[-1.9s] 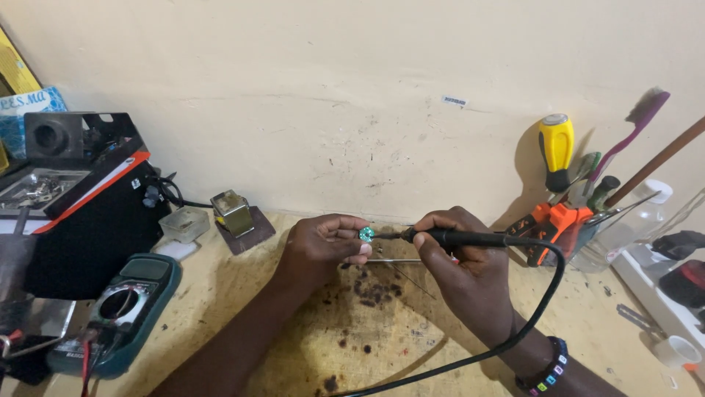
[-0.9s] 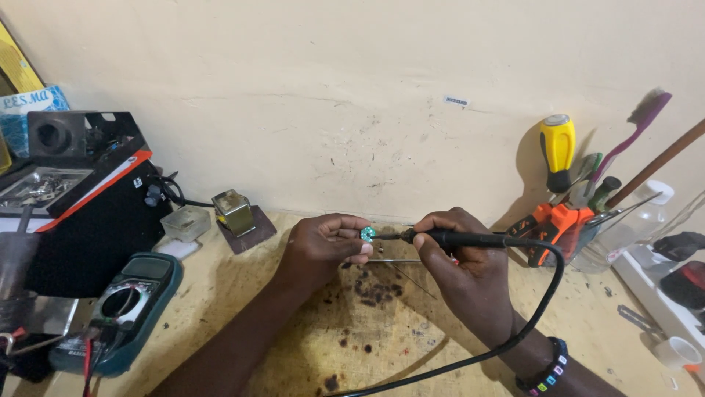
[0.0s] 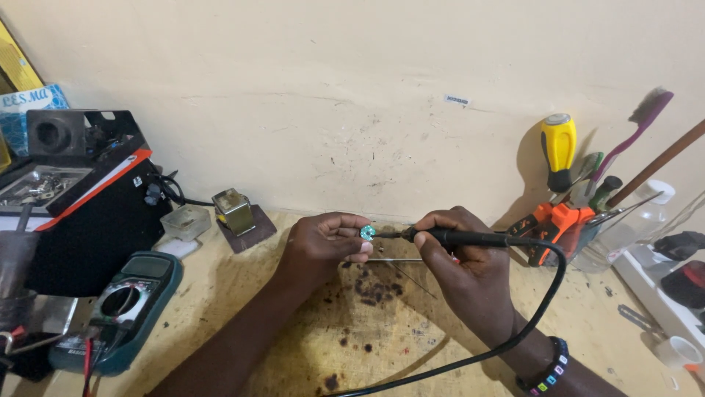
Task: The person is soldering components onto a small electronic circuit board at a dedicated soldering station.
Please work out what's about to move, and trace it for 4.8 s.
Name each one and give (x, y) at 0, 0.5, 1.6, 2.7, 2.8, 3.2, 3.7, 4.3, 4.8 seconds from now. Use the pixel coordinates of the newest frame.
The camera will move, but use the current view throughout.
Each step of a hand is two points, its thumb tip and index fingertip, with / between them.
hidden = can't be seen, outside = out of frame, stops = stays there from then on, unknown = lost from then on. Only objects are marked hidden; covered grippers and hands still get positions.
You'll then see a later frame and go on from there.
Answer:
right hand: (420, 232)/(417, 231) (419, 233)/(416, 230) (418, 234)/(415, 233) (418, 236)/(414, 233) (419, 236)/(415, 234) (417, 236)/(415, 233) (435, 225)/(431, 222) (434, 229)/(430, 227) (424, 232)/(422, 225)

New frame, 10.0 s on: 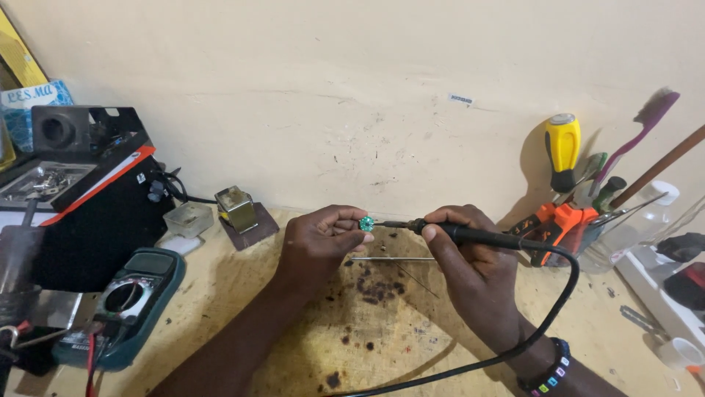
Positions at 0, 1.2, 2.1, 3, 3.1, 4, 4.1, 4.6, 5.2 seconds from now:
black corded soldering iron: (445, 230) (443, 233) (443, 233) (444, 232) (445, 232) (458, 223) (459, 223) (458, 217) (453, 228)
right hand: (432, 228)/(428, 221) (427, 230)/(423, 223) (426, 230)/(424, 222) (430, 228)/(426, 221) (431, 228)/(427, 221) (446, 213)/(442, 216) (448, 214)/(441, 217) (435, 217)/(440, 206) (438, 224)/(439, 221)

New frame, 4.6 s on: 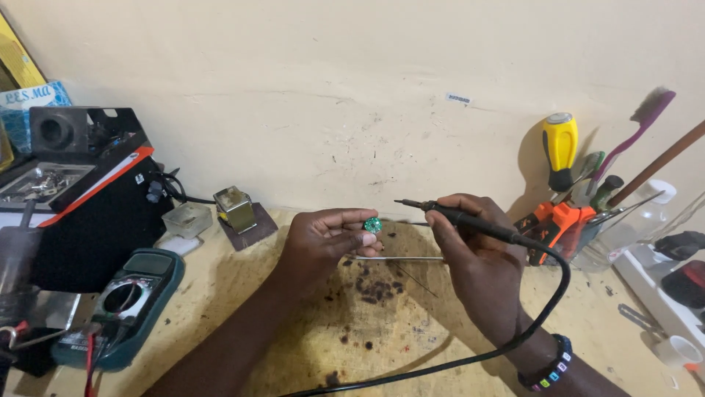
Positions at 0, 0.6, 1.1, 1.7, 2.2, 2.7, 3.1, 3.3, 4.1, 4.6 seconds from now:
black corded soldering iron: (456, 216) (451, 228) stops
right hand: (433, 216)/(438, 205) (436, 223)/(437, 220) stops

